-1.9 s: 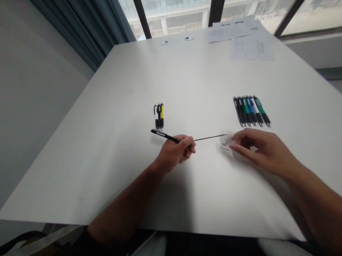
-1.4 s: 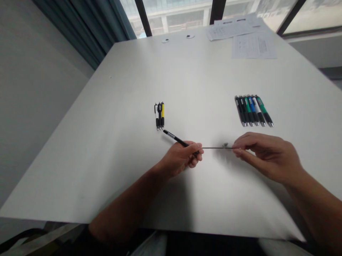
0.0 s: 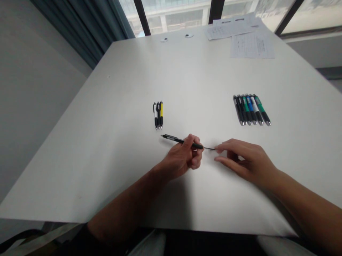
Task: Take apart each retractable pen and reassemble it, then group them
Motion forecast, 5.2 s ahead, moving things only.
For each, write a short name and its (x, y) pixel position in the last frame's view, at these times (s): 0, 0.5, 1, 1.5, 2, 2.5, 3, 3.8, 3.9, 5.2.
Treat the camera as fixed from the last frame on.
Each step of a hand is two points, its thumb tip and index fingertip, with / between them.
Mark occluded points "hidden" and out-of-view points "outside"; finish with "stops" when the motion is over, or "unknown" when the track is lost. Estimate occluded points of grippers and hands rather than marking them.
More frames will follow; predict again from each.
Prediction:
black retractable pen (barrel): (183, 142) (199, 146) (200, 155) (200, 156) (200, 156) (202, 150) (175, 136) (198, 170) (200, 173) (207, 172)
thin ink refill: (208, 148) (208, 148) (208, 148) (208, 148) (208, 148) (209, 152) (207, 155) (232, 145) (238, 147) (226, 157)
left hand: (195, 133)/(198, 145) (209, 155)/(208, 145) (193, 159)/(194, 152) (174, 131)/(167, 141) (190, 142)/(182, 148) (203, 157)/(204, 150) (174, 127)/(177, 129) (201, 171)/(203, 173) (203, 171)/(206, 177) (215, 172)/(215, 173)
right hand: (218, 158)/(215, 153) (224, 157)/(222, 155) (225, 160)/(225, 163) (238, 142)/(246, 150) (229, 145)/(228, 146) (220, 154)/(218, 154) (220, 156)/(217, 157) (247, 144)/(249, 142) (255, 142)/(255, 140) (230, 159)/(229, 155)

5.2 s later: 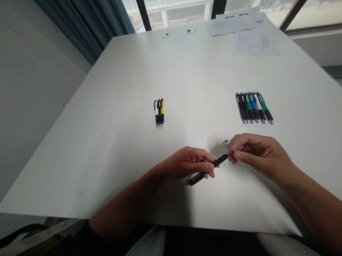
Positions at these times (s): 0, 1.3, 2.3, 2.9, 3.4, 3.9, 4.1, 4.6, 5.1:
black retractable pen (barrel): (208, 170) (208, 152) (202, 143) (206, 157) (209, 173) (208, 174) (208, 174) (208, 173) (207, 172)
small pen spring: hidden hidden (225, 145) (229, 146) (232, 147) (233, 154) (229, 161) hidden hidden
silver cone pen tip: (226, 142) (226, 142) (226, 142) (226, 142) (226, 142) (226, 142) (226, 142) (226, 142) (233, 148)
left hand: (216, 170)/(216, 171) (211, 156)/(211, 156) (207, 145)/(204, 141) (209, 158)/(217, 139) (216, 172)/(227, 162) (216, 172)/(228, 166) (217, 173)/(228, 172) (217, 172)/(227, 165) (216, 169)/(223, 162)
right hand: (232, 157)/(231, 153) (227, 150)/(229, 153) (228, 147)/(234, 147) (232, 152)/(235, 151) (236, 151)/(236, 150) (234, 155)/(234, 153) (230, 161)/(231, 162) (229, 151)/(225, 142) (233, 152)/(231, 147)

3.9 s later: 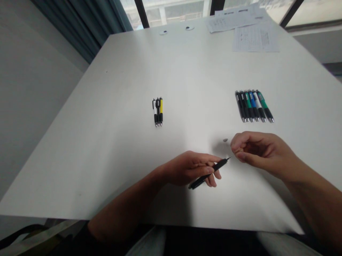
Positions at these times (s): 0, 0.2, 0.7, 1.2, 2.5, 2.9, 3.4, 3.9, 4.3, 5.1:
small pen spring: (234, 154) (230, 161) hidden hidden hidden hidden hidden hidden hidden hidden
silver cone pen tip: (226, 140) (226, 140) (226, 140) (233, 148) (227, 156) (227, 156) (228, 158) (225, 159) (225, 158) (225, 161)
left hand: (216, 172)/(228, 165) (218, 174)/(228, 172) (218, 172)/(227, 165) (216, 169)/(224, 162) (217, 171)/(225, 168) (217, 172)/(223, 164) (220, 177)/(219, 172) stops
right hand: (234, 154)/(234, 153) (230, 161)/(231, 161) (230, 150)/(225, 141) (233, 152)/(231, 147) (227, 160)/(225, 159) (225, 160)/(227, 162) (225, 154)/(235, 167) (224, 164)/(228, 162) (225, 161)/(225, 162) (223, 161)/(231, 168)

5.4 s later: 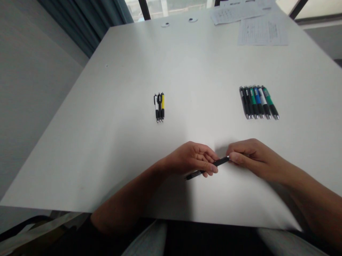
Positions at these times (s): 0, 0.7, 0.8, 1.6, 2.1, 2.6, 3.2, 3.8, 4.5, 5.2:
black retractable pen (barrel): (207, 168) (205, 146) (207, 148) (207, 145) (221, 136) (225, 130) (203, 123) (241, 103) (240, 102) (237, 102)
silver cone pen tip: (228, 157) (202, 121) (204, 124) (205, 124) hidden hidden hidden hidden hidden hidden
left hand: (221, 176)/(219, 165) (206, 139)/(211, 138) (209, 140)/(212, 139) (211, 139)/(212, 141) (208, 138)/(203, 139) (216, 142)/(209, 152) (216, 137)/(206, 151) (212, 139)/(204, 150) (208, 141)/(203, 149) (209, 143)/(204, 151)
right hand: (225, 157)/(237, 168) (215, 181)/(211, 165) (214, 178)/(207, 168) (213, 175)/(203, 169) (231, 141)/(226, 137) (211, 146)/(218, 149) (211, 144)/(211, 153) (238, 120)/(239, 128) (240, 119)/(243, 126) (242, 118)/(240, 125)

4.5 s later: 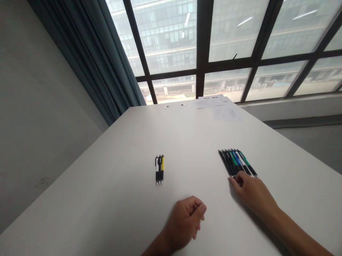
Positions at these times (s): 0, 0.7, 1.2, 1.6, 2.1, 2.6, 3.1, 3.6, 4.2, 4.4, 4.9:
yellow retractable pen: (162, 169) (162, 169) (162, 169) (162, 169) (164, 169) (174, 169) (206, 196) (206, 191) (206, 191) (207, 193) (207, 195)
left hand: (206, 206)/(203, 216) (207, 209)/(204, 220) (208, 209)/(206, 218) (168, 182)/(166, 178) (165, 181)/(166, 178) (167, 182)/(170, 179) (188, 198)/(191, 199) (188, 192)/(184, 189) (187, 189)/(186, 197) (188, 189)/(188, 201) (188, 188)/(186, 208)
right hand: (231, 178)/(236, 184) (232, 177)/(233, 183) (233, 178)/(235, 184) (228, 181)/(238, 189) (227, 185)/(237, 194) (226, 187)/(236, 195) (225, 195)/(221, 189) (226, 192)/(226, 187) (225, 188)/(228, 194) (225, 186)/(232, 200) (225, 186)/(235, 203)

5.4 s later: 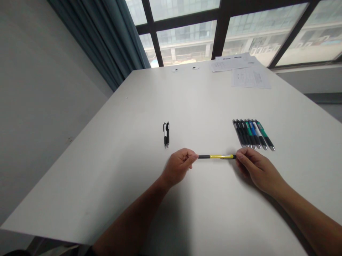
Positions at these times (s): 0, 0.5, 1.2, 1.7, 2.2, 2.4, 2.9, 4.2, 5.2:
yellow retractable pen: (216, 156) (220, 161) (198, 178) (203, 192) (197, 179) (199, 178) (200, 178) (198, 169) (194, 163)
left hand: (197, 155)/(195, 160) (205, 172)/(209, 165) (223, 185)/(215, 179) (218, 186)/(206, 191) (212, 174)/(205, 187) (213, 175)/(209, 188) (215, 178)/(214, 186) (213, 168)/(213, 172) (207, 159)/(201, 166)
right hand: (236, 153)/(237, 163) (242, 155)/(240, 152) (220, 174)/(224, 184) (222, 173)/(229, 194) (221, 176)/(221, 180) (222, 180)/(218, 172) (222, 176)/(220, 176) (225, 177)/(224, 184) (228, 165)/(222, 159)

